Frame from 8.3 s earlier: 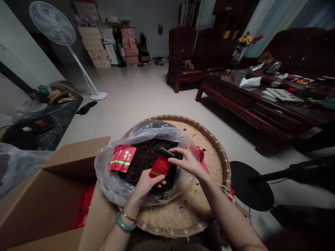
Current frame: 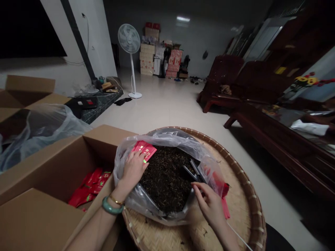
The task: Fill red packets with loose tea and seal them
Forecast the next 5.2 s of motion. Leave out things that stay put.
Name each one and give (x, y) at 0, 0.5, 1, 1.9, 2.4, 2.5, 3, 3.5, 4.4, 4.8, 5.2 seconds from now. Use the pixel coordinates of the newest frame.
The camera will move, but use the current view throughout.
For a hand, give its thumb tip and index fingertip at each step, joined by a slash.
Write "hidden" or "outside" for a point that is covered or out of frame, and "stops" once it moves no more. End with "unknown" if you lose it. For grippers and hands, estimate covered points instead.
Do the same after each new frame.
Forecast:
red tea packet: hidden (143, 151) (145, 152) (168, 182) (169, 186) (172, 190) (170, 191) (168, 186) (156, 177) stops
handful of loose tea leaves: hidden hidden hidden hidden hidden hidden hidden hidden (177, 156) (181, 168) (176, 171)
left hand: (147, 162)/(147, 156) (145, 159)/(147, 160) (148, 159)/(142, 149) (168, 179)/(168, 181) (163, 185)/(165, 182) (163, 186)/(166, 183) (161, 182)/(165, 181) (166, 191)/(171, 176) (160, 180)/(157, 169) (161, 181)/(158, 170) (162, 183)/(158, 171)
right hand: (195, 186)/(191, 185) (196, 184)/(191, 180) (185, 184)/(179, 181) (180, 175)/(178, 165) (178, 191)/(172, 187) (173, 193)/(169, 191) (176, 192)/(165, 192) (169, 188)/(162, 191) (178, 160)/(174, 154) (184, 162)/(183, 157) (180, 162)/(180, 160)

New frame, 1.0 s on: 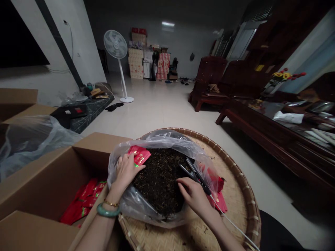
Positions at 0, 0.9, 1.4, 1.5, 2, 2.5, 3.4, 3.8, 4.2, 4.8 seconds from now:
red tea packet: (139, 157) (163, 184) (165, 188) (168, 191) (166, 193) (164, 188) (151, 181) stops
handful of loose tea leaves: hidden hidden hidden hidden hidden hidden (171, 158) (175, 169) (171, 172) (174, 176)
left hand: (143, 164)/(136, 154) (163, 181)/(163, 184) (159, 188)/(161, 185) (159, 189)/(162, 186) (156, 185)/(161, 184) (163, 193)/(166, 178) (155, 184)/(151, 173) (156, 184)/(152, 174) stops
right hand: (180, 184)/(175, 183) (174, 175)/(171, 166) (174, 192)/(168, 189) (169, 195)/(165, 193) (171, 194)/(161, 194) (164, 190)/(158, 195) (172, 161)/(168, 156) (178, 162)/(176, 158) (175, 163)/(174, 161) (175, 165)/(170, 163)

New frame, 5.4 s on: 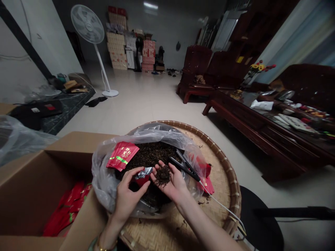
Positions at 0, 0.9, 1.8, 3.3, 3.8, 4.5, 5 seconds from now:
red tea packet: (142, 177) (143, 177) (156, 174) stops
handful of loose tea leaves: (163, 174) (170, 175) (179, 164) (172, 167) (169, 161) (159, 168) hidden
left hand: (146, 180)/(142, 170) (148, 180)/(144, 169) (160, 176)/(155, 166) (156, 177)/(152, 166) (160, 177)/(157, 166) (160, 177)/(155, 165) (158, 177)/(154, 165)
right hand: (167, 164)/(161, 163) (170, 163)/(168, 163) (187, 153)/(180, 153) (176, 155)/(169, 152) (180, 150)/(170, 148) (172, 159)/(158, 153) (180, 155)/(168, 152)

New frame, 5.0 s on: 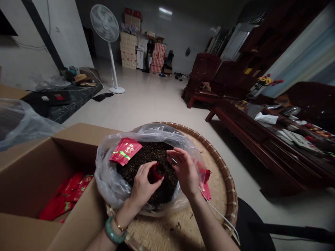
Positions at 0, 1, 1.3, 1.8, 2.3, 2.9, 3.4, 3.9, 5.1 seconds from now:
black handheld heat sealer: (190, 169) (190, 169) (190, 169) (190, 169) (190, 169) (190, 169) (190, 169) (190, 169) (187, 176)
red tea packet: (157, 173) (156, 173) (160, 176) (157, 176) (159, 178) (161, 182) (160, 187) (162, 189) (159, 185)
left hand: (159, 175)/(157, 163) (157, 175)/(160, 170) (158, 176)/(159, 171) (156, 176)/(158, 172) (157, 174)/(159, 174) (162, 166)/(159, 168) (166, 172)/(163, 175) (171, 182)/(166, 183) (170, 179)/(168, 179)
right hand: (184, 156)/(173, 152) (162, 177)/(158, 173) (166, 171)/(161, 176) (162, 182)/(157, 178) (162, 177)/(163, 180) (168, 165)/(168, 163) (164, 171)/(166, 174) (162, 173)/(163, 173) (187, 185)/(181, 172)

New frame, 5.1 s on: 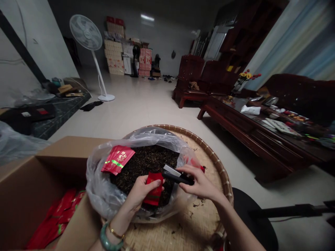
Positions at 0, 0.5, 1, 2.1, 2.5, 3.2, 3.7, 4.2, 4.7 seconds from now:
black handheld heat sealer: (179, 176) (175, 176) (175, 175) (170, 170) (170, 171) (179, 164) (179, 168) stops
red tea packet: (153, 189) (154, 190) (156, 190) (156, 187) (156, 187) (157, 184) (157, 192) (162, 182) (42, 196)
left hand: (163, 181)/(163, 181) (159, 177)/(160, 183) (161, 177)/(160, 185) (164, 182)/(162, 181) (163, 182)/(162, 182) (160, 180)/(159, 177) (161, 175)/(161, 179) (149, 168)/(154, 166) (128, 161)/(130, 154)
right hand: (180, 184)/(174, 172) (176, 184)/(170, 177) (178, 183)/(173, 172) (171, 177)/(167, 170) (171, 177)/(167, 171) (178, 168)/(178, 161) (162, 176)/(163, 182) (169, 172)/(172, 175) (152, 165)/(150, 163)

